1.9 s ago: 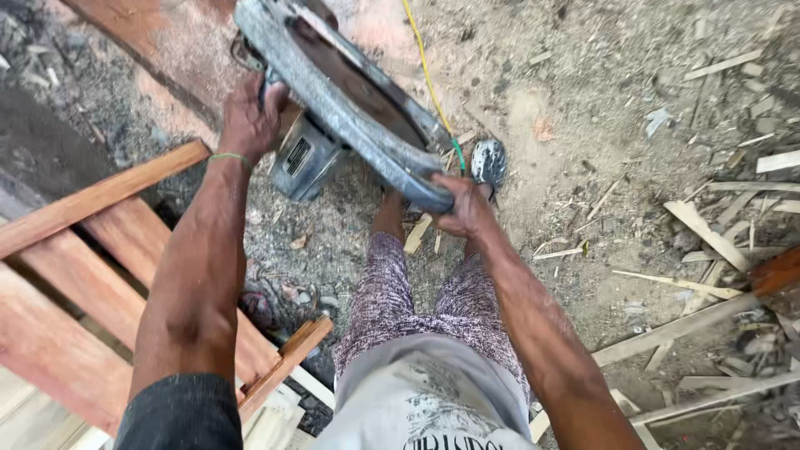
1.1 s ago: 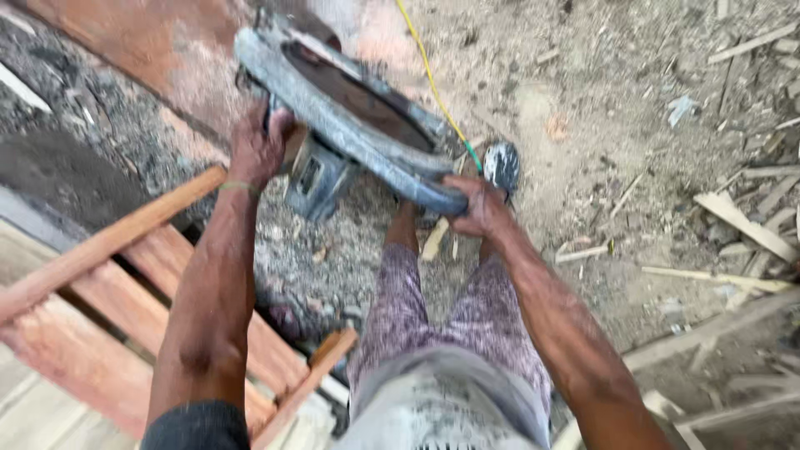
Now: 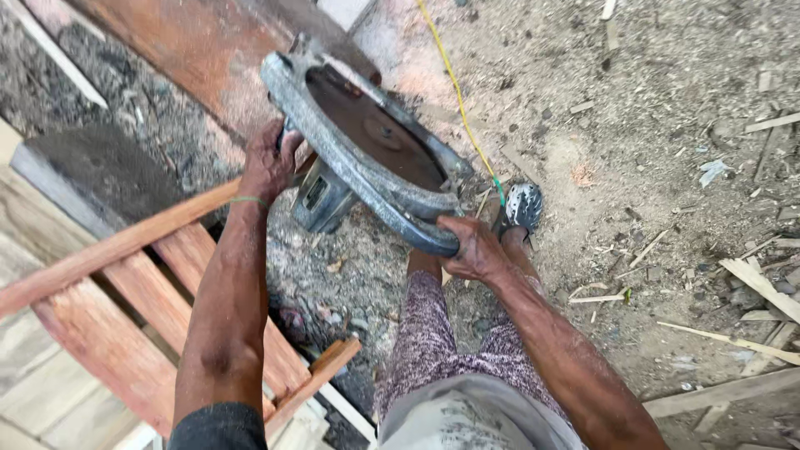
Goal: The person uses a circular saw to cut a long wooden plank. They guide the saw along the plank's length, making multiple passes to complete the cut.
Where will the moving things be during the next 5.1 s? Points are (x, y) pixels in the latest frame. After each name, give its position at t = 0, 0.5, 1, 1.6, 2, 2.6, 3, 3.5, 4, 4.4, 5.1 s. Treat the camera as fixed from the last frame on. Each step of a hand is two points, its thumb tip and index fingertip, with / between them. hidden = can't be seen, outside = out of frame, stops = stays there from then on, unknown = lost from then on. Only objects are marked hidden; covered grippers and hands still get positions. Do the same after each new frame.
large grey circular saw: (356, 148) (360, 149) (362, 133) (351, 130) (364, 141) (355, 151) (356, 146) (411, 151) (406, 138) stops
left hand: (294, 135)/(293, 127) (296, 120)/(290, 111) (296, 107)/(292, 103) (283, 102)/(285, 102) (286, 88)/(280, 74) (259, 101)/(250, 89) (303, 121)/(279, 106) (432, 199)/(346, 158) (428, 194)/(330, 154) stops
right hand: (439, 252)/(433, 237) (433, 244)/(433, 225) (433, 242)/(432, 222) (430, 251)/(434, 221) (442, 244)/(433, 212) (442, 233)/(430, 216) (435, 232)/(428, 209) (434, 226)/(427, 197) stops

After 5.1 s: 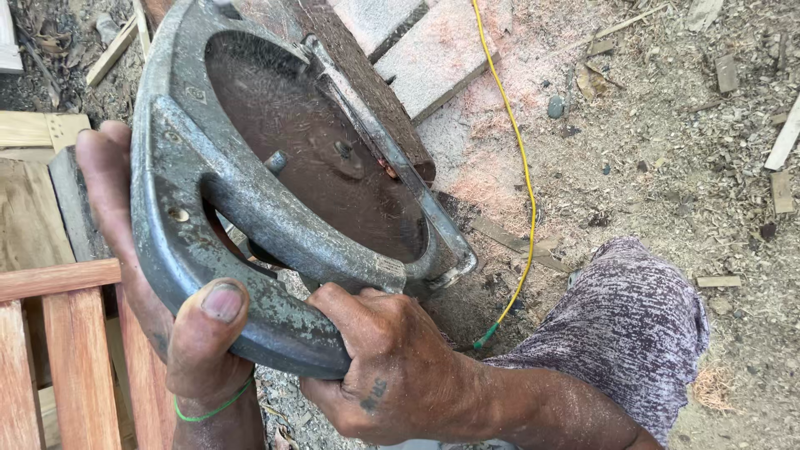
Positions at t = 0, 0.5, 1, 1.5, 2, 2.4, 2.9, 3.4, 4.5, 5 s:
large grey circular saw: (281, 181) (273, 195) (247, 193) (159, 243) (236, 274) (339, 214) (241, 194) (252, 148) (288, 183) (338, 175)
left hand: (230, 295)/(97, 167) (212, 313)/(88, 170) (207, 316)/(87, 191) (163, 415)/(106, 244) (223, 268)/(236, 257) (344, 233)/(363, 237) (386, 241)/(404, 253) (417, 273)/(429, 282) (416, 278)/(422, 279) (359, 287)/(358, 282)
right hand: (310, 380)/(313, 315) (311, 383)/(315, 330) (306, 368)/(313, 328) (262, 395)/(251, 338) (304, 335)/(325, 342) (247, 356)/(269, 360) (220, 382)/(214, 334) (271, 316)/(266, 271) (303, 373)/(305, 319) (395, 353)/(383, 300)

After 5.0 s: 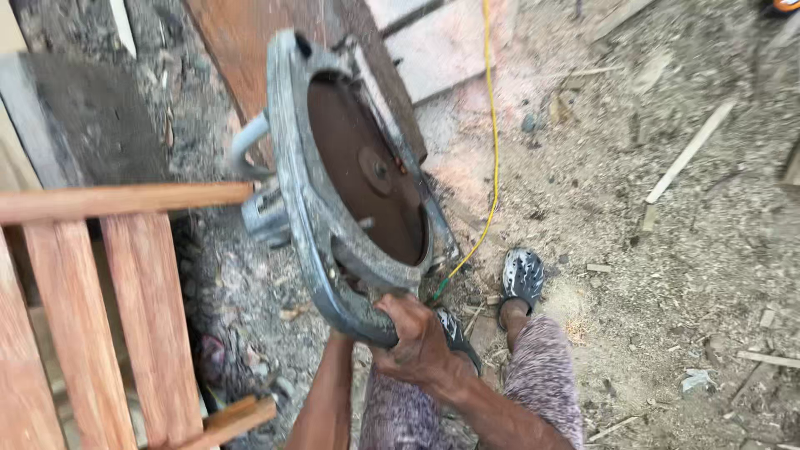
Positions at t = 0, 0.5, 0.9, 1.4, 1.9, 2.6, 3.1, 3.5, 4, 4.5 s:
large grey circular saw: (340, 194) (320, 176) (328, 157) (329, 156) (338, 141) (339, 145) (332, 125) (352, 127) (357, 131) (333, 112)
left hand: (335, 271)/(334, 266) (278, 119)/(261, 88) (286, 117)/(285, 89) (282, 82)/(275, 55) (270, 78)/(279, 44) (287, 78)/(279, 48) (299, 89)/(299, 64) (318, 92)/(319, 62) (321, 96)/(324, 68) (302, 89)/(275, 25)
right hand: (377, 331)/(377, 301) (363, 324)/(371, 305) (375, 304)/(383, 295) (372, 306)/(380, 285) (371, 305)/(383, 283) (377, 295)/(386, 275) (389, 256)/(406, 249) (410, 263)/(422, 263) (417, 268)/(430, 274) (403, 267)/(411, 257)

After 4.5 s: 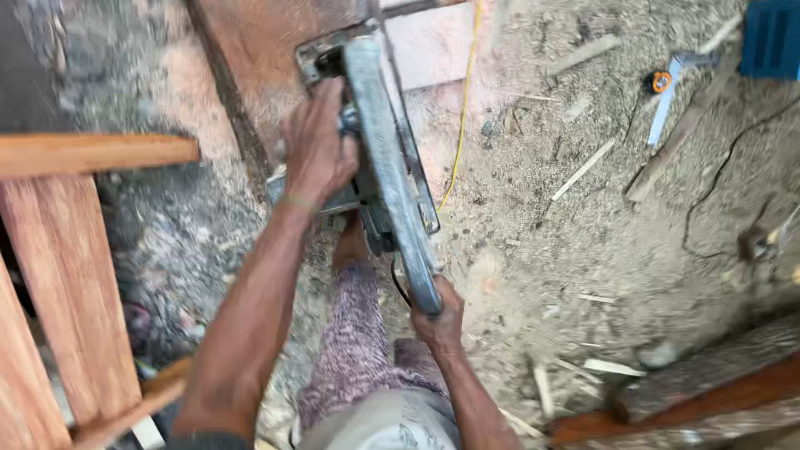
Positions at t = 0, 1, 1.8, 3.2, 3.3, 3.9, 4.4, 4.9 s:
large grey circular saw: (372, 162) (388, 142) (385, 139) (377, 155) (374, 156) (378, 145) (409, 138) (424, 129)
left hand: (347, 138)/(333, 78) (412, 165)/(363, 135) (419, 168)/(357, 140) (425, 221)/(382, 189) (426, 219)/(382, 188) (430, 216)/(386, 186) (437, 206)/(396, 165) (420, 192)/(382, 148)
right hand: (414, 286)/(420, 279) (414, 260)/(422, 233) (413, 259)/(420, 242) (406, 249)/(421, 230) (406, 250)/(420, 233) (406, 251)/(425, 220) (409, 243)/(428, 210) (405, 228)/(424, 216)

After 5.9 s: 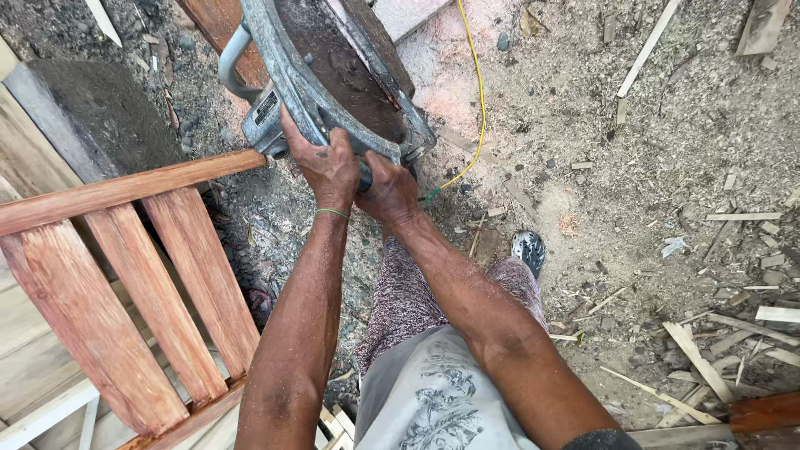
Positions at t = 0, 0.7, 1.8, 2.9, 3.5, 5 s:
large grey circular saw: (319, 77) (336, 83) (333, 83) (331, 69) (320, 70) (324, 69)
left hand: (334, 137)/(281, 103) (359, 146)/(306, 113) (362, 142)/(309, 112) (345, 127)/(295, 91) (341, 125)/(288, 89) (339, 119)/(289, 83)
right hand: (350, 180)/(365, 164) (367, 195)/(376, 172) (368, 189)/(380, 171) (358, 178)/(369, 158) (354, 176)/(364, 157) (351, 172)/(363, 154)

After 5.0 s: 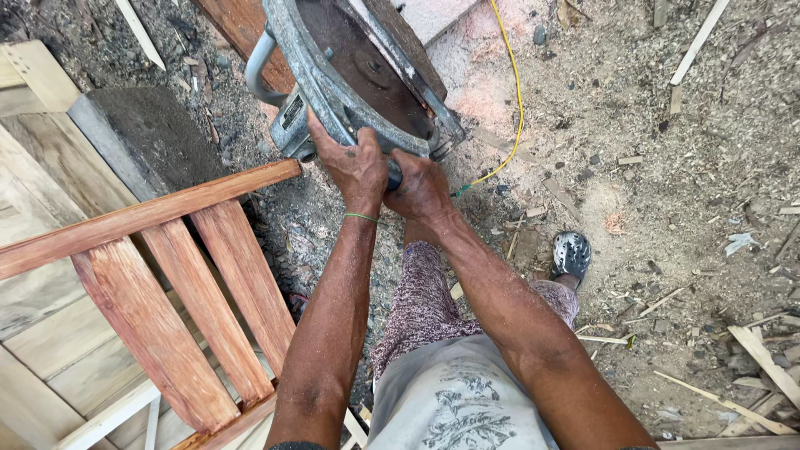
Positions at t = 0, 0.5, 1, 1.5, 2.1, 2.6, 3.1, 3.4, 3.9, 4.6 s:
large grey circular saw: (344, 81) (345, 78) (348, 63) (324, 65) (321, 59) (335, 65) (357, 70) (359, 78) (364, 81) (337, 140)
left hand: (362, 133)/(309, 100) (363, 132)/(309, 100) (364, 133)/(316, 105) (360, 139)/(311, 118) (357, 136)/(308, 108) (365, 138)/(314, 114) (373, 143)/(323, 115) (377, 143)/(327, 116) (380, 141)/(332, 110) (317, 141)/(263, 132)
right hand: (378, 183)/(389, 163) (379, 181)/(391, 164) (380, 196)/(390, 177) (377, 185)/(388, 175) (376, 187)/(387, 175) (380, 186)/(393, 171) (389, 191)/(397, 169) (396, 190)/(403, 171) (396, 188)/(403, 167) (475, 212)/(483, 208)

